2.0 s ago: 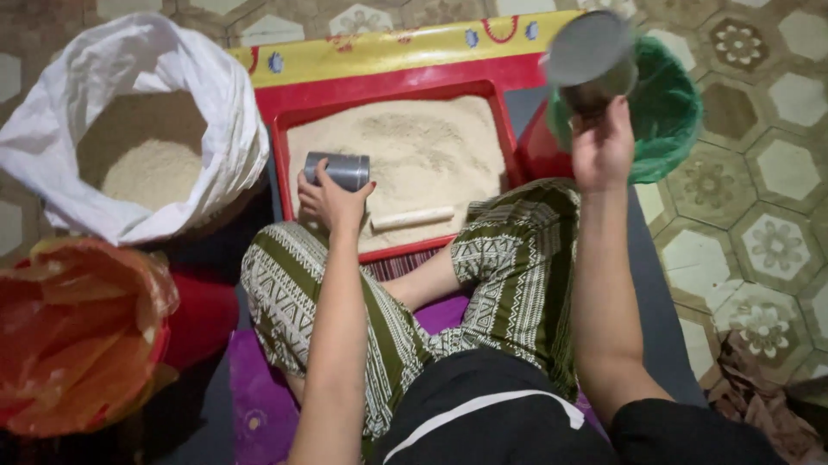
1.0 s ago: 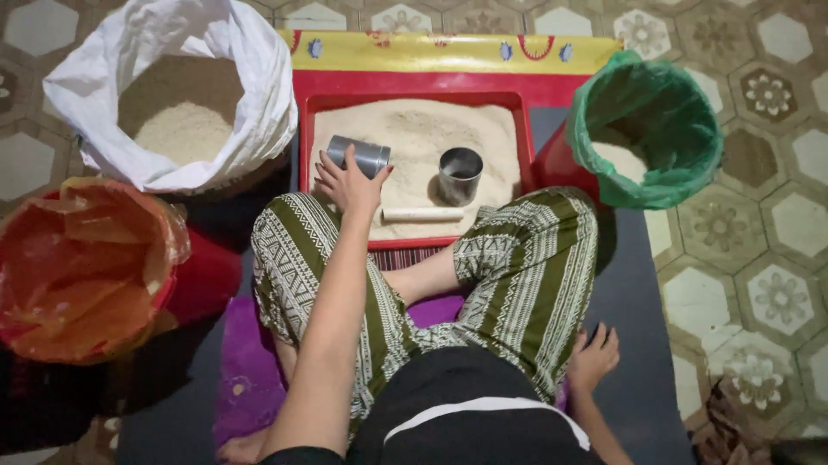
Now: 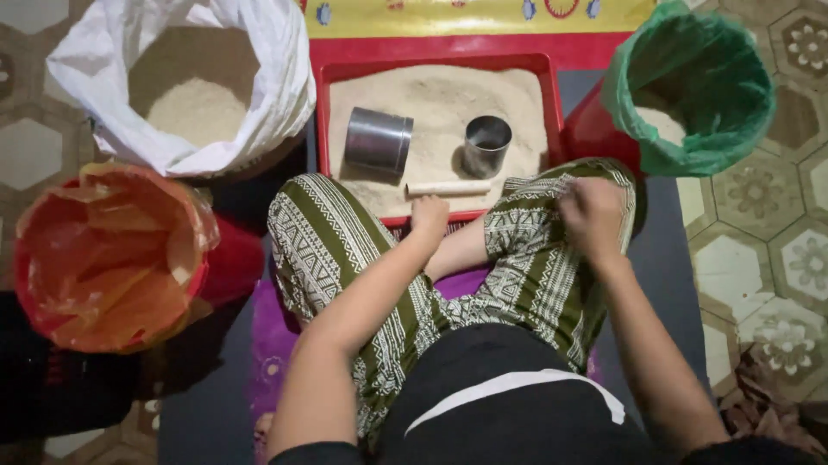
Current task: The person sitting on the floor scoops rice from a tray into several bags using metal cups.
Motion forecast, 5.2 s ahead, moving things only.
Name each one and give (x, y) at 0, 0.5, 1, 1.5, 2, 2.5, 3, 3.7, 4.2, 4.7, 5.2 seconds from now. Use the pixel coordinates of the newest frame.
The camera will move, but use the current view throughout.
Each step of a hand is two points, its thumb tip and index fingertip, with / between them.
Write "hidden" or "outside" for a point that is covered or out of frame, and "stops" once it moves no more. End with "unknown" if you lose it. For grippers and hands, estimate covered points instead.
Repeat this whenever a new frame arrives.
large grey metal can: (378, 141) (378, 141) (378, 141) (378, 141) (378, 141) (378, 141) (376, 134) (396, 128) (373, 115) (409, 106) (361, 106)
small steel cup with handle: (485, 145) (485, 145) (485, 145) (485, 145) (485, 145) (485, 145) (481, 145) (477, 140) (449, 141) (437, 150) (437, 150)
white leveling tube: (448, 189) (448, 189) (448, 189) (448, 189) (448, 189) (448, 189) (448, 189) (448, 189) (448, 189) (431, 196) (438, 175)
left hand: (440, 208)/(437, 209) (441, 194)/(437, 195) (435, 209)/(434, 218) (418, 197)/(419, 204) (314, 167)/(313, 170) (327, 163)/(318, 161) (413, 156)/(357, 119) (421, 157)/(382, 111) (398, 129)/(336, 120) (433, 150)/(400, 101) (391, 126)/(333, 101)
right hand: (565, 193)/(567, 186) (460, 202)/(460, 203) (451, 207)/(453, 210) (451, 212)/(453, 220) (428, 221)/(427, 219) (433, 215)/(432, 216) (482, 174)/(487, 144) (484, 141)/(483, 147) (452, 157)/(452, 162) (447, 197)/(446, 186) (453, 184)/(454, 175)

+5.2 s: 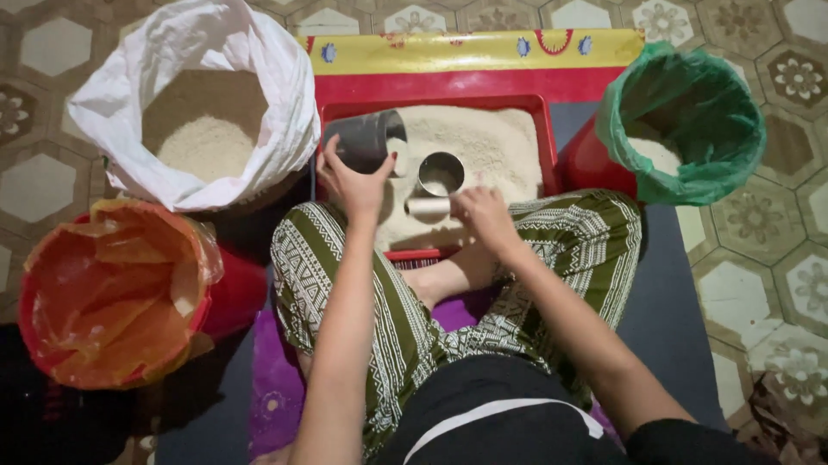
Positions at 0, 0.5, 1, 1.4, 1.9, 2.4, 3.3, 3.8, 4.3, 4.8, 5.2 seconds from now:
large grey metal can: (366, 142) (365, 162) (364, 164) (363, 164) (362, 166) (385, 164) (381, 145) (414, 140) (371, 162) stops
small steel cup with handle: (440, 177) (440, 177) (438, 181) (486, 156) (686, 86) (499, 165) (438, 184) (445, 183) stops
white leveling tube: (440, 205) (439, 164) (436, 234) (436, 234) (436, 234) (436, 234) (436, 234) (431, 233) (450, 147) (442, 208) (442, 227)
left hand: (394, 159)/(338, 136) (399, 178)/(353, 150) (399, 180)/(353, 151) (398, 181)/(353, 149) (396, 184)/(353, 154) (418, 185)/(375, 150) (413, 166)/(358, 135) (439, 177)/(402, 134) (404, 179)/(365, 151) stops
right hand: (455, 213)/(455, 204) (456, 170)/(455, 160) (432, 218)/(428, 194) (479, 174)/(480, 178) (733, 102)/(714, 86) (508, 158)/(511, 155) (434, 208)/(429, 191) (446, 237)/(445, 226) (464, 156)/(462, 144) (462, 217)/(452, 199) (436, 207)/(436, 184)

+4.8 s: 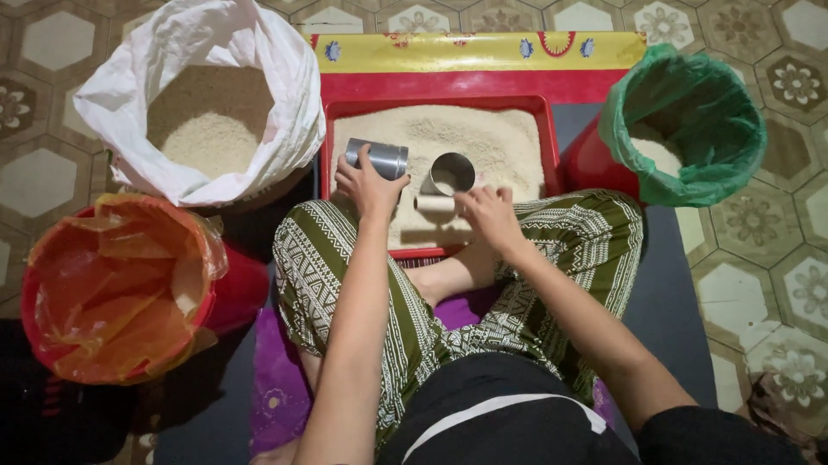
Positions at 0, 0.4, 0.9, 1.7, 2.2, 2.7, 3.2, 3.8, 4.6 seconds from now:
large grey metal can: (376, 159) (375, 160) (374, 158) (398, 156) (385, 135) (416, 133) (368, 142) (378, 153) (383, 152)
small steel cup with handle: (450, 178) (448, 177) (591, 106) (459, 181) (438, 176) (434, 182) (434, 182) (434, 182) (550, 118)
white leveling tube: (445, 204) (444, 223) (444, 223) (444, 223) (444, 223) (433, 222) (449, 168) (433, 240) (450, 221)
left hand: (410, 175)/(368, 147) (408, 176)/(367, 146) (409, 175)/(367, 145) (428, 178)/(385, 142) (414, 152)/(359, 131) (440, 172)/(411, 132) (401, 157)/(349, 135) (411, 172)/(371, 145) (416, 174)/(377, 142)
right hand: (464, 214)/(454, 195) (439, 203)/(439, 180) (602, 119)/(606, 105) (470, 173)/(470, 172) (434, 194)/(432, 192) (452, 231)/(445, 212) (460, 181)/(456, 166) (449, 235)/(445, 227) (560, 146)/(554, 139)

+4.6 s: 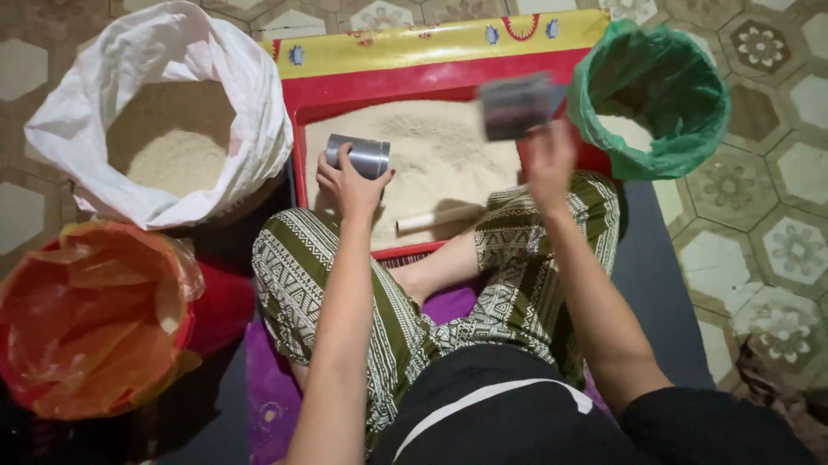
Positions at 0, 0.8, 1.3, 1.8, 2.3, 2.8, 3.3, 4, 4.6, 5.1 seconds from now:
large grey metal can: (358, 155) (393, 157) (365, 140) (387, 132) (359, 139) (360, 163) (360, 163) (358, 166) (372, 163) (421, 126)
small steel cup with handle: (517, 106) (455, 166) (420, 168) (415, 174) (415, 174) (415, 174) (415, 174) (592, 86) (551, 102) (515, 151)
white leveling tube: (439, 218) (439, 218) (439, 218) (421, 218) (424, 208) (413, 142) (438, 214) stops
left hand: (394, 174)/(352, 146) (414, 170)/(365, 150) (391, 151)/(330, 135) (413, 166)/(377, 122) (395, 159)/(338, 128) (393, 180)/(354, 148) (394, 186)/(355, 147) (393, 187)/(356, 149) (404, 188)/(365, 143) (436, 175)/(444, 136)
right hand: (530, 132)/(524, 127) (471, 167)/(470, 171) (419, 187)/(418, 186) (437, 224)/(431, 208) (436, 222)/(431, 208) (424, 146)/(419, 136) (431, 209)/(422, 180) (610, 97)/(612, 83) (583, 92)/(597, 92) (539, 147)/(525, 162)

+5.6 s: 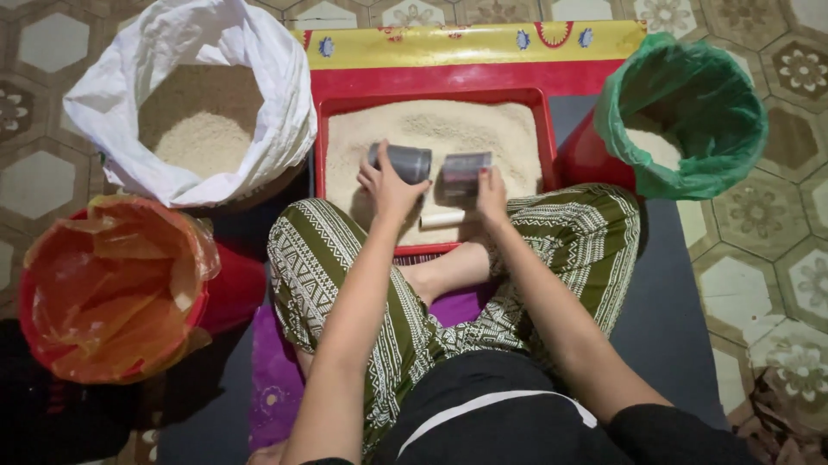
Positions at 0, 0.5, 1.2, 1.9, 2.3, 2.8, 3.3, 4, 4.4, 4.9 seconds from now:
large grey metal can: (400, 163) (375, 138) (420, 134) (375, 152) (375, 162) (377, 163) (375, 162) (378, 161) (388, 160) (376, 141)
small steel cup with handle: (466, 174) (460, 166) (438, 187) (438, 187) (438, 187) (438, 181) (573, 100) (568, 97) (453, 180) (432, 178)
white leveling tube: (453, 218) (453, 218) (449, 220) (445, 163) (442, 181) (441, 220) stops
left hand: (430, 184)/(387, 138) (396, 148)/(336, 136) (434, 183)/(436, 142) (406, 174)/(373, 140) (411, 179)/(374, 148) (413, 180)/(376, 148) (412, 180)/(375, 147) (415, 181)/(378, 148) (420, 176)/(382, 144) (397, 151)/(346, 131)
right hand: (476, 168)/(479, 165) (452, 182)/(456, 181) (463, 219)/(459, 208) (467, 169)/(467, 164) (463, 192)/(462, 185) (437, 204)/(436, 197) (579, 125)/(593, 96) (603, 111)/(604, 99) (465, 172)/(469, 169) (423, 198)/(425, 193)

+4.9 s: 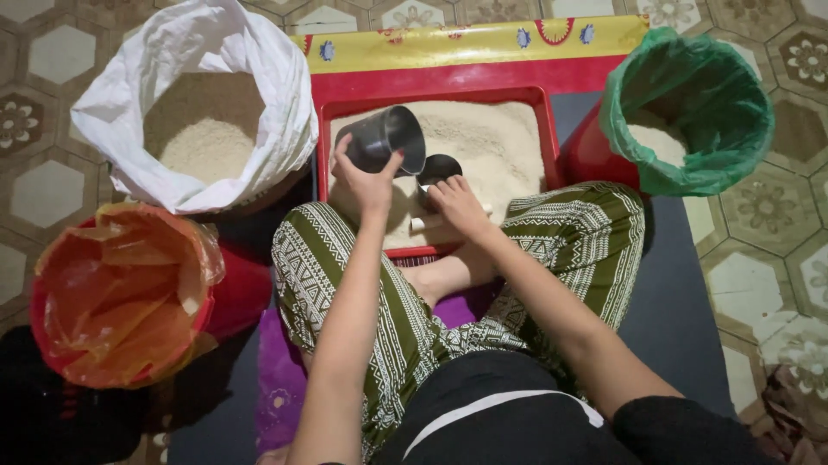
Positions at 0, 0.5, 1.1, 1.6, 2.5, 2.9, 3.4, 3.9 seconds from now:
large grey metal can: (382, 142) (416, 138) (389, 141) (375, 164) stops
small steel cup with handle: (439, 178) (440, 184) (440, 184) (440, 184) (440, 184) (442, 185) (491, 134) (698, 85)
left hand: (403, 152)/(351, 133) (435, 177)/(419, 136) (414, 171)/(388, 132) (409, 180)/(369, 147) (408, 180)/(365, 145) (409, 178)/(359, 144) stops
right hand: (430, 198)/(432, 194) (462, 227)/(454, 209) (458, 224)/(453, 216) (456, 228)/(452, 219) (459, 209)/(456, 197) (445, 218)/(439, 192) (509, 148)/(498, 148) (730, 109)/(714, 91)

